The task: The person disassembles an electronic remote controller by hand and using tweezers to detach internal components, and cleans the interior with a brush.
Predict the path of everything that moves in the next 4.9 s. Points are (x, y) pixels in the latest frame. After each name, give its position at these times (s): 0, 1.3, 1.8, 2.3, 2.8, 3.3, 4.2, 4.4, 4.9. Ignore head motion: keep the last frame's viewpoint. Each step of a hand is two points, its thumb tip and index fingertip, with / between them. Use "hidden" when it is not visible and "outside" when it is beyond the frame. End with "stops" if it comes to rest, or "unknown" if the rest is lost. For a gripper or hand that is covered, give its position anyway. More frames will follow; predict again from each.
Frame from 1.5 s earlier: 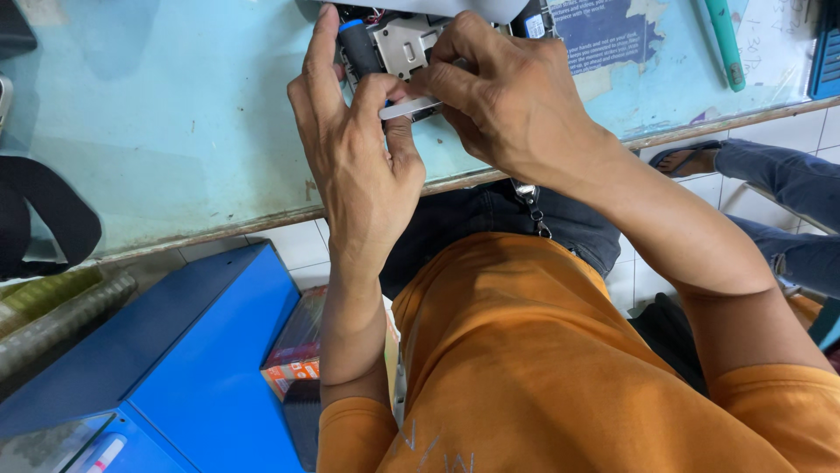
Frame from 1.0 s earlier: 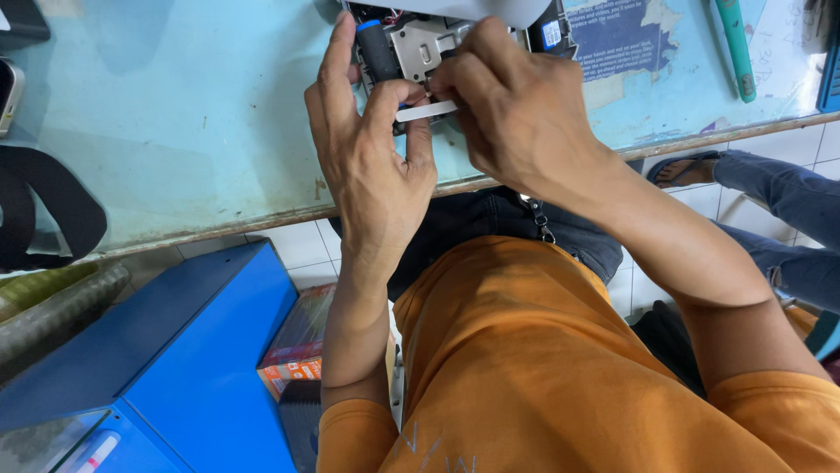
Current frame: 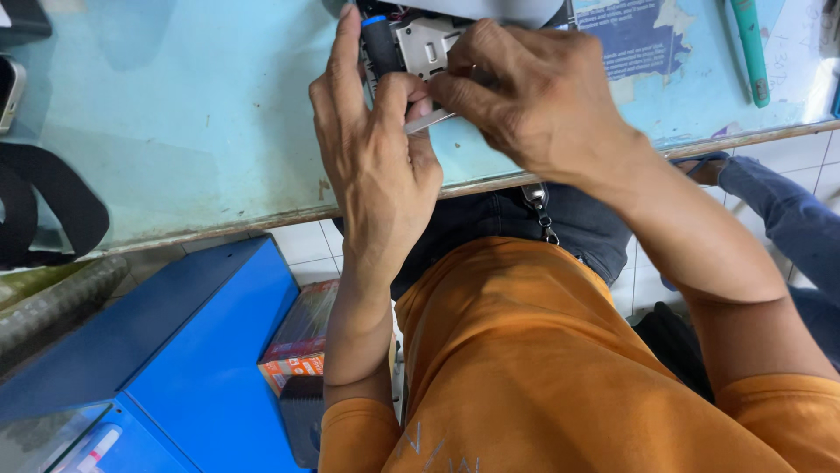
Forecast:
metal tweezers: (433, 118) (493, 107) (504, 104) (527, 84) (457, 85) (442, 84) (600, 16) (605, 35) (601, 36)
opened grey remote controller: (459, 46) (461, 54) (469, 50) (468, 50) (471, 63) (479, 62) (496, 47) (465, 54) (466, 54)
left hand: (402, 128)/(410, 109) (420, 105)/(414, 97) (417, 103)/(413, 95) (435, 106)/(432, 94) (428, 128)/(419, 107) (429, 134)/(426, 111) (468, 128)/(460, 109) (440, 114)/(427, 95) (420, 99)/(413, 85)
right hand: (450, 95)/(426, 82) (505, 97)/(497, 80) (523, 106)/(507, 86) (539, 90)/(525, 72) (484, 100)/(461, 78) (464, 89)/(481, 78) (587, 29)/(626, 38) (544, 82)/(589, 59) (548, 80)/(585, 58)

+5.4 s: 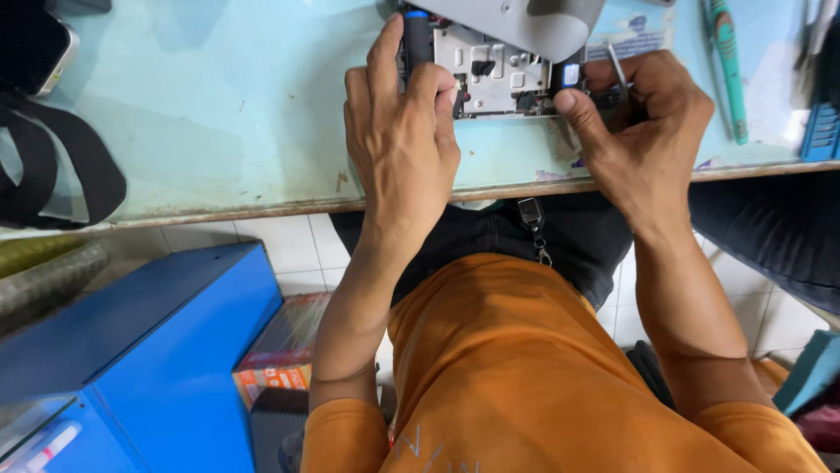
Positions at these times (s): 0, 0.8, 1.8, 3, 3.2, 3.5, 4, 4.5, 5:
metal tweezers: (618, 71) (624, 67) (628, 67) (510, 101) (573, 114) (509, 97) (472, 91) (467, 86) (475, 86)
left hand: (444, 96)/(439, 88) (455, 97)/(442, 85) (453, 87)/(439, 80) (457, 96)/(448, 88) (451, 120)/(451, 103) (448, 143)/(458, 107) (462, 141)/(456, 106) (466, 135)/(451, 101) (460, 113)/(455, 99)
right hand: (561, 103)/(594, 95) (566, 92)/(600, 75) (564, 91)/(603, 76) (504, 110)/(501, 89) (545, 120)/(548, 94) (509, 113)/(500, 88) (483, 109)/(475, 90) (478, 98)/(488, 90) (478, 98)/(491, 94)

